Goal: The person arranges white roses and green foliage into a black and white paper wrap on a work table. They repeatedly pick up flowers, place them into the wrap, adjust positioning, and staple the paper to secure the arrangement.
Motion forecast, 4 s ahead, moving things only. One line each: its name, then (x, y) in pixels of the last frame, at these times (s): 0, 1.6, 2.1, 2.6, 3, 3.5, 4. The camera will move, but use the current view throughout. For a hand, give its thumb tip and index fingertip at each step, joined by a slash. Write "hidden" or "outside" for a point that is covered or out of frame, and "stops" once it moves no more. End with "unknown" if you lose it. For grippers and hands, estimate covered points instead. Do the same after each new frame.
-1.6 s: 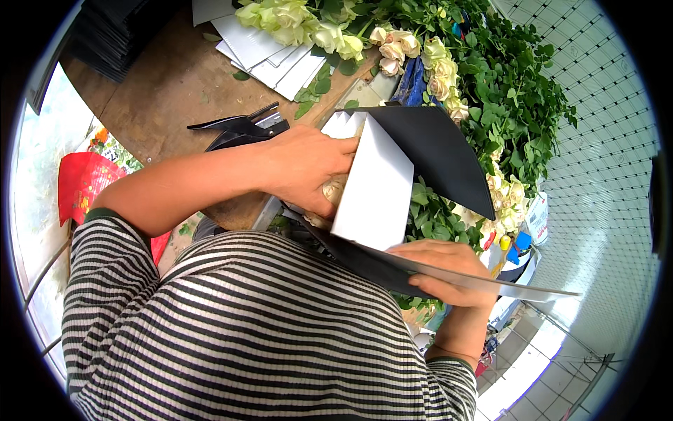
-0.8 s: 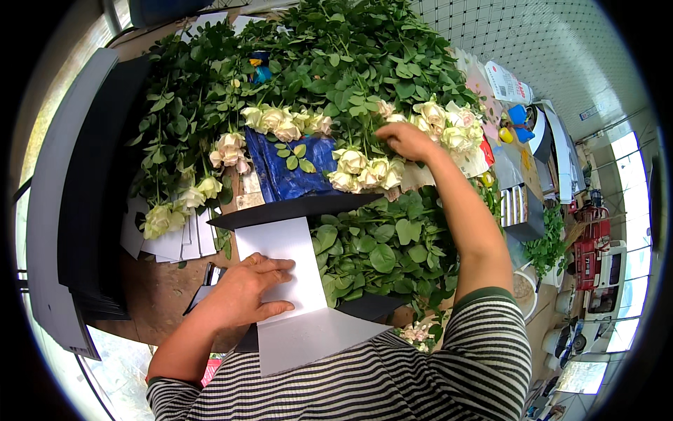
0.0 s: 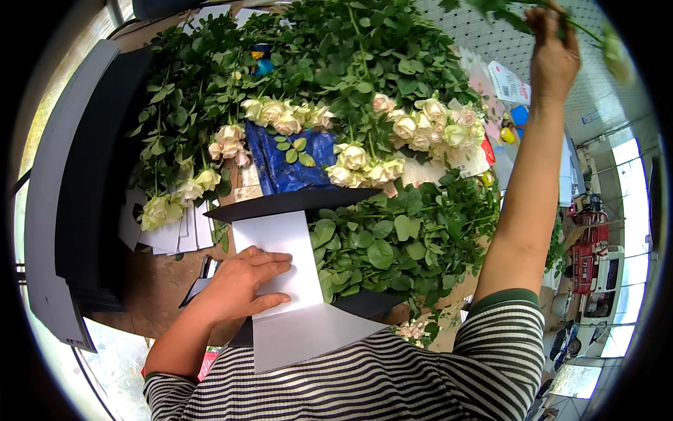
white rose with leafy stem: (616, 58) hidden hidden (516, 26) (281, 295) (285, 304) (279, 306)
white rose with leafy stem: hidden hidden hidden hidden hidden (404, 166) (405, 189)
cream rose with leafy stem: hidden hidden hidden hidden hidden (429, 152) (452, 175)
left hand: (285, 301)/(285, 269) (285, 302)/(286, 268) (285, 304)/(287, 270) (282, 276)/(284, 243) (292, 299)/(288, 273) (288, 316)/(285, 299) (283, 316)/(283, 297)

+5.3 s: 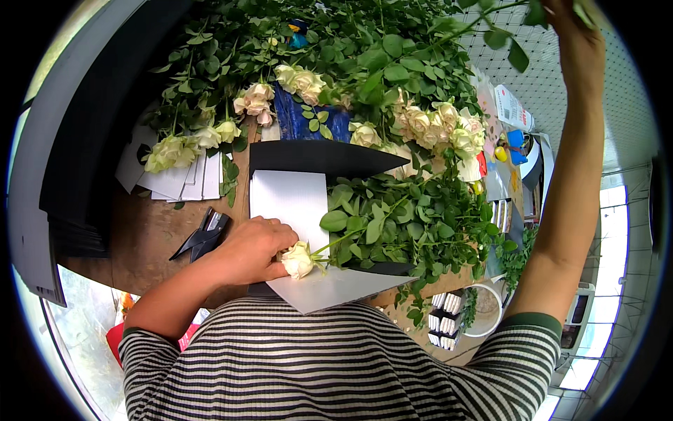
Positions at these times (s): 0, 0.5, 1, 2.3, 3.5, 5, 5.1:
white rose with leafy stem: hidden (293, 268) (297, 261) (298, 260) (297, 259) (306, 257) (304, 254)
white rose with leafy stem: (298, 260) (304, 229) (299, 231) (294, 244) (285, 231) (298, 225) (295, 222)
cream rose with leafy stem: (578, 13) (422, 237) (280, 195) (335, 171) hidden hidden hidden
left hand: (295, 270)/(286, 251) (306, 242)/(275, 258) (285, 276)/(291, 257) (292, 276)/(295, 236) (293, 275)/(292, 236) (298, 273)/(298, 233) (299, 272)/(297, 234)
right hand: outside (451, 233)/(448, 219) (321, 235)/(318, 226) (381, 172)/(365, 155) (382, 142)/(368, 130) unknown

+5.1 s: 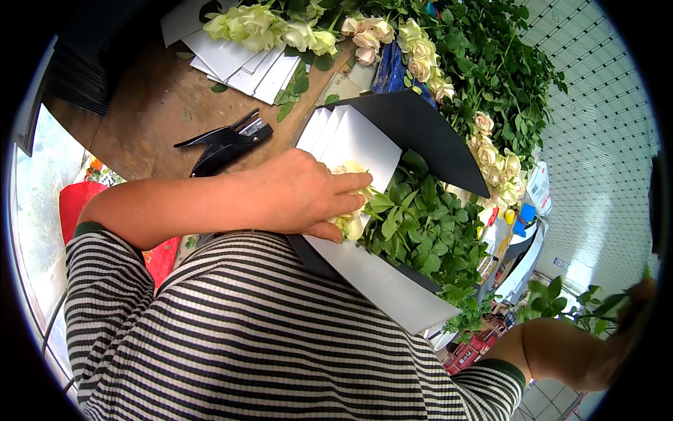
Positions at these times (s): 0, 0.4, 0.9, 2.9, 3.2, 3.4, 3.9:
white rose with leafy stem: (350, 226) (350, 229) (337, 226) (335, 223) (342, 227) (347, 229) (351, 230)
white rose with leafy stem: (351, 184) (354, 193) (344, 189) (345, 187) (351, 194) (357, 194) (355, 205)
cream rose with leafy stem: hidden hidden (472, 143) (630, 301) (621, 271) (414, 161) (378, 141)

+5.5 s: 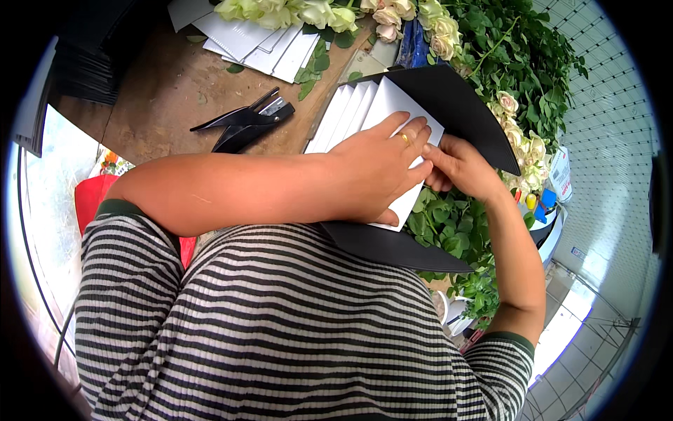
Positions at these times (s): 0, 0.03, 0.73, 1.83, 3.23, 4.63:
black paper bouquet wrap: (457, 111) (457, 111) (425, 100) (394, 140) (372, 166) (380, 157)
white folded divider paper: (394, 137) (393, 135) (372, 122) (351, 190) (296, 147) (323, 130)
black stapler: (249, 121) (249, 121) (249, 121) (249, 121) (249, 121) (264, 116)
left hand: (395, 215)/(419, 161) (394, 214)/(418, 159) (390, 216)/(409, 161) (346, 189)/(330, 176) (351, 130)/(347, 140) (273, 150)/(266, 101)
right hand: (421, 150)/(421, 163) (426, 151)/(432, 160) (446, 139)/(453, 129) (404, 180)/(402, 172) (400, 175)/(418, 173) (397, 146)/(438, 104)

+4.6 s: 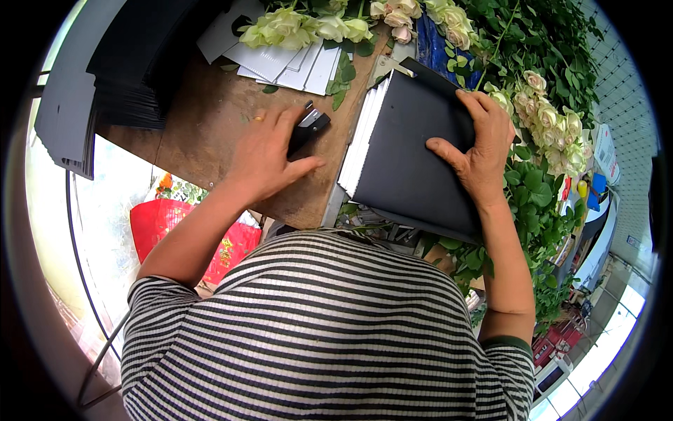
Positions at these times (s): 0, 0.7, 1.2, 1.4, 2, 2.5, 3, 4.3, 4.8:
black paper bouquet wrap: (419, 156) (424, 157) (427, 164) (428, 165) (431, 155) (428, 157) hidden (465, 151) (441, 155)
white folded divider paper: (363, 137) (365, 146) (368, 139) (370, 141) (373, 143) (373, 145) hidden hidden hidden
black stapler: (303, 128) (311, 130) (350, 133) (347, 132) (321, 77) (323, 77) (278, 190) (565, 243) (532, 218)
left hand: (315, 159)/(302, 115) (259, 157)/(311, 117) (329, 154)/(311, 129) (329, 158)/(324, 134) (313, 57)/(361, 53) (313, 65)/(332, 47) (283, 177)/(312, 155) (434, 192)/(448, 117) (424, 198)/(450, 143)

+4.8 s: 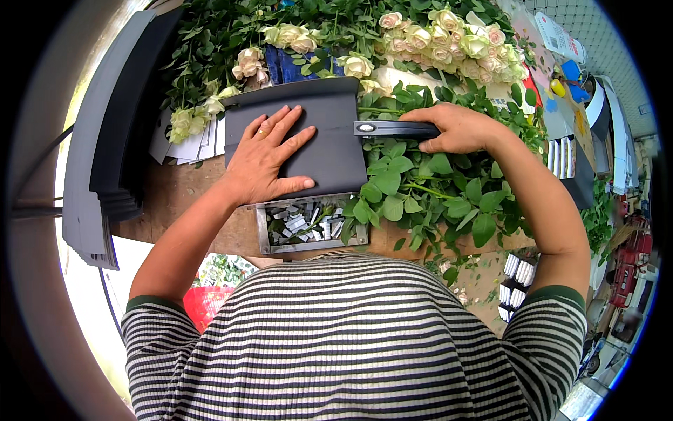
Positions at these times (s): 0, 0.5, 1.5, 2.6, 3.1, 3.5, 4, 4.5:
black paper bouquet wrap: (305, 142) (300, 144) (286, 141) (304, 136) (301, 100) (303, 67) (550, 32) (579, 92)
black stapler: (397, 129) (384, 125) (158, 163) (208, 259) (208, 259) (208, 259) hidden hidden
left hand: (311, 184)/(312, 128) (309, 187)/(307, 128) (196, 165)/(196, 149) (246, 173)/(257, 153) (217, 156)/(240, 126) (217, 103)/(242, 83) outside (553, 108)/(544, 75)
right hand: (425, 146)/(402, 118) (390, 158)/(382, 126) (256, 208)/(254, 178) (401, 177)/(380, 162) (426, 185)/(409, 161) (468, 232)/(462, 181) unknown

